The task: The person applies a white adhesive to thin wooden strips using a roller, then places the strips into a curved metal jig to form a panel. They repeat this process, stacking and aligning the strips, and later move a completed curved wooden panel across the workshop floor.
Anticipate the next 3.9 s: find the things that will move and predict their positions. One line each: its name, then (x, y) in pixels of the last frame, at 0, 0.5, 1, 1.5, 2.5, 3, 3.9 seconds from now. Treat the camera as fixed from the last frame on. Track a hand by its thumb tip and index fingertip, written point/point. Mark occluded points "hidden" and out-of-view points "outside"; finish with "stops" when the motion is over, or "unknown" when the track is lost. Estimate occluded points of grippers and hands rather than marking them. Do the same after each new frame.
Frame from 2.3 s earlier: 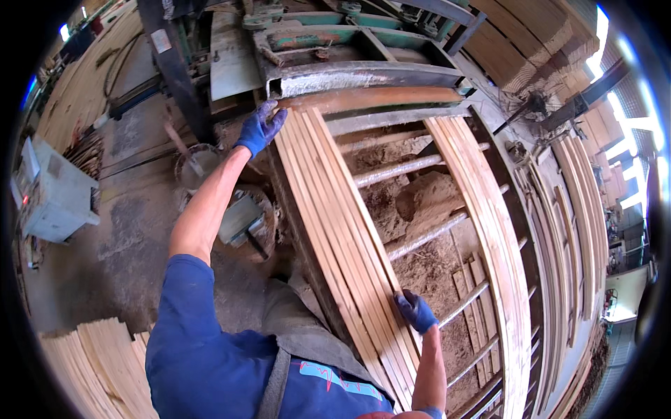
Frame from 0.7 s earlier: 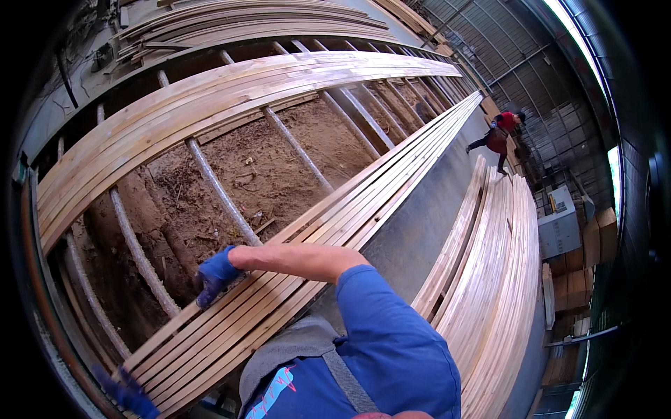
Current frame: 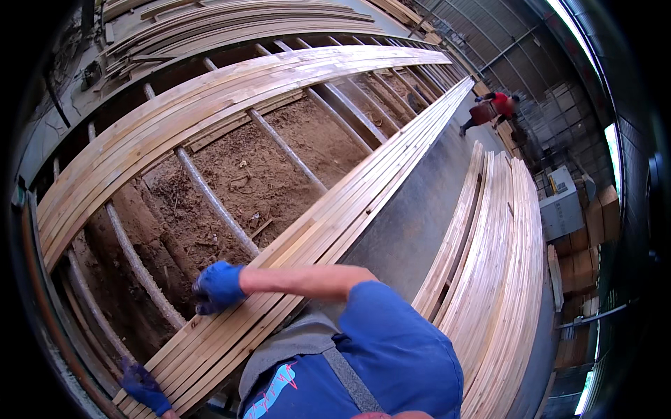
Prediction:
wide bundle of long wooden strips: (330, 236) (300, 208) (300, 208) (300, 208) (239, 344) (232, 328) (192, 267)
narrow bunch of long wooden strips: (312, 215) (306, 213) (276, 179) (276, 181) (184, 261) (218, 304) (175, 263)
single long wooden strip: hidden hidden (325, 215) (305, 206) (250, 290) (219, 249) hidden
left hand: (135, 367)/(122, 360) (164, 367)/(135, 349) (128, 313)/(108, 287) (127, 312)/(108, 286) (145, 312)/(124, 302) (193, 348)/(154, 338) outside
right hand: (204, 311)/(210, 296) (231, 319)/(222, 313) (173, 275)/(174, 258) (210, 308)/(217, 282) (244, 308)/(243, 301) (226, 254)/(236, 245) (233, 249)/(240, 236)

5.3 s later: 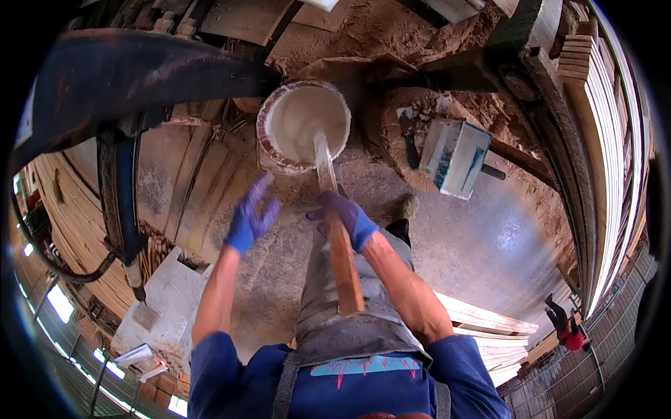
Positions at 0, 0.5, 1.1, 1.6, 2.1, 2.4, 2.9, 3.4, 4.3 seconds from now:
reddish-brown glue bucket: (304, 126) (306, 127) (336, 186) (468, 295) (565, 275) (588, 274) (598, 265) (609, 272) (611, 294)
flat wooden stirring stick: (338, 225) (347, 178) (323, 227) (371, 246) (430, 232) (444, 236) (446, 232) (450, 233) (461, 238)
left hand: (275, 203)/(270, 179) (263, 128)/(260, 124) (299, 181)/(283, 168) (441, 288)/(418, 280) (520, 277)/(522, 273) (543, 267)/(545, 269) (552, 261)/(556, 262) (564, 266)/(572, 269) (572, 278)/(583, 286)
right hand: (329, 195)/(320, 201) (374, 235)/(375, 223) (352, 252)/(353, 247) (407, 284)/(407, 272) (474, 274)/(471, 261) (492, 273)/(488, 261) (493, 267)/(491, 256) (499, 268)/(495, 255) (507, 272)/(503, 259)

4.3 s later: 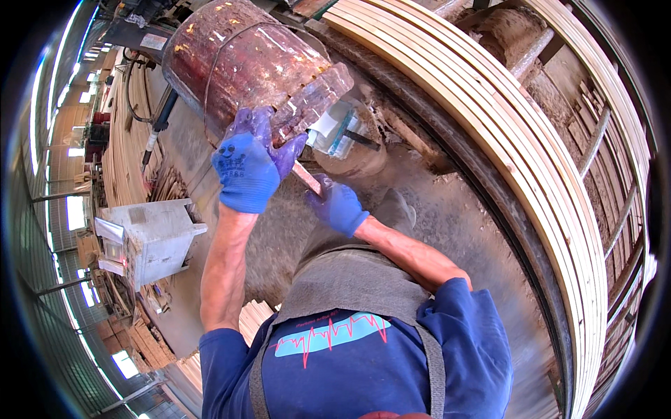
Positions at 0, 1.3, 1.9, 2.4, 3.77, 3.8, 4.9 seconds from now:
reddish-brown glue bucket: (255, 79) (246, 82) (252, 81) (259, 87) (268, 99) (266, 100) (260, 100)
flat wooden stirring stick: (307, 178) (307, 175) (307, 173) (305, 169) (331, 201) (334, 207) (335, 167)
left hand: (300, 136)/(272, 113) (291, 127)/(265, 107) (290, 118)/(266, 103) (285, 117)/(263, 103) (250, 82)/(244, 80) (250, 82)/(243, 80) (241, 84)/(236, 86)
right hand: (310, 193)/(313, 181) (308, 192)/(312, 182) (310, 187)/(315, 182) (310, 184)/(316, 180) (363, 260)/(360, 224) (365, 266)/(362, 229) (333, 188)/(338, 184)

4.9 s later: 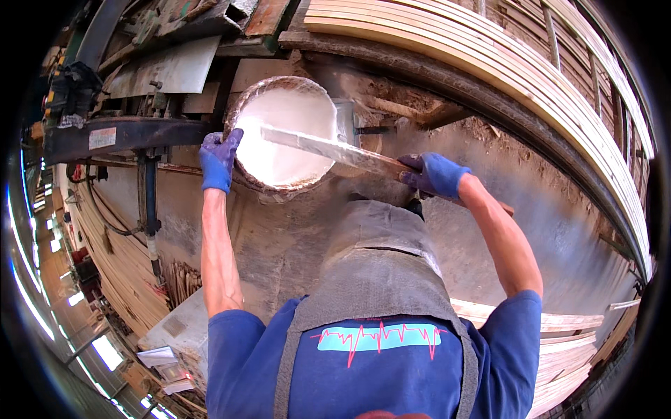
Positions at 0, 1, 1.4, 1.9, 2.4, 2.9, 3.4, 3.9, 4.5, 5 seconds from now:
reddish-brown glue bucket: (283, 134) (281, 134) (271, 139) (258, 171) (246, 167) (267, 159) stops
flat wooden stirring stick: (383, 166) (426, 217) (406, 226) (365, 190) (314, 189) (307, 206) (227, 155) stops
small black-handled scraper: hidden hidden hidden hidden hidden hidden (329, 135) (321, 137) (308, 175) (282, 187)
left hand: (240, 130)/(232, 135) (243, 128)/(237, 132) (229, 147)/(223, 153) (230, 180)/(220, 184) (233, 178)/(228, 183) (253, 170)/(249, 174) (250, 175)/(246, 169) (260, 216)/(264, 219) (258, 255)/(263, 256) (259, 258)/(264, 260)
right hand: (414, 182)/(410, 176) (469, 259)/(462, 237) (426, 266)/(426, 253) (357, 215)/(356, 206) (300, 217)/(304, 203) (306, 231)/(315, 221) (332, 152)/(340, 146) (325, 151)/(332, 146) (314, 177)/(314, 170) (289, 191)/(295, 186)

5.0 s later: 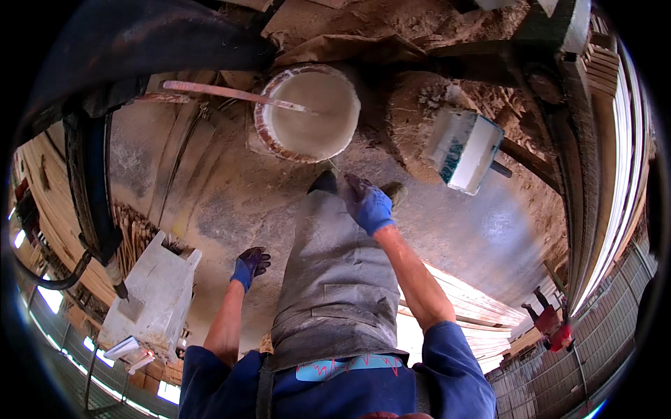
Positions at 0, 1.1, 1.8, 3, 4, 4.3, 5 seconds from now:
teal glue roller with hopper: (468, 152) (468, 152) (460, 153) (619, 269) hidden (631, 229) hidden
small black-handled scraper: (342, 182) (416, 117) stops
left hand: (259, 249)/(263, 250) (263, 241)/(268, 241) (343, 304)/(347, 304) (454, 269)/(454, 268) (531, 226)/(521, 213) (597, 172)/(603, 155) (520, 181)/(512, 170)
right hand: (348, 188)/(352, 178) (451, 206)/(455, 194) (469, 163)/(468, 157) (612, 268)/(610, 267) unknown

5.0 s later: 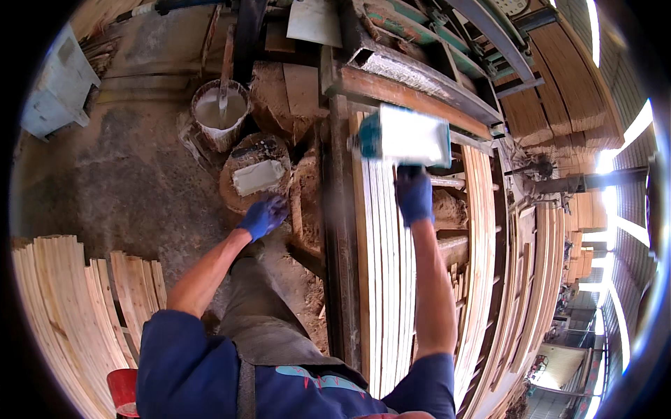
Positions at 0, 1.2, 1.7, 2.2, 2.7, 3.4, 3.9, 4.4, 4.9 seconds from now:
teal glue roller with hopper: (407, 137) (422, 356) outside outside outside outside outside outside outside
left hand: (285, 211)/(285, 202) outside outside outside outside outside outside outside outside
right hand: (403, 174)/(405, 177) (414, 369)/(415, 363) outside outside outside outside outside outside outside

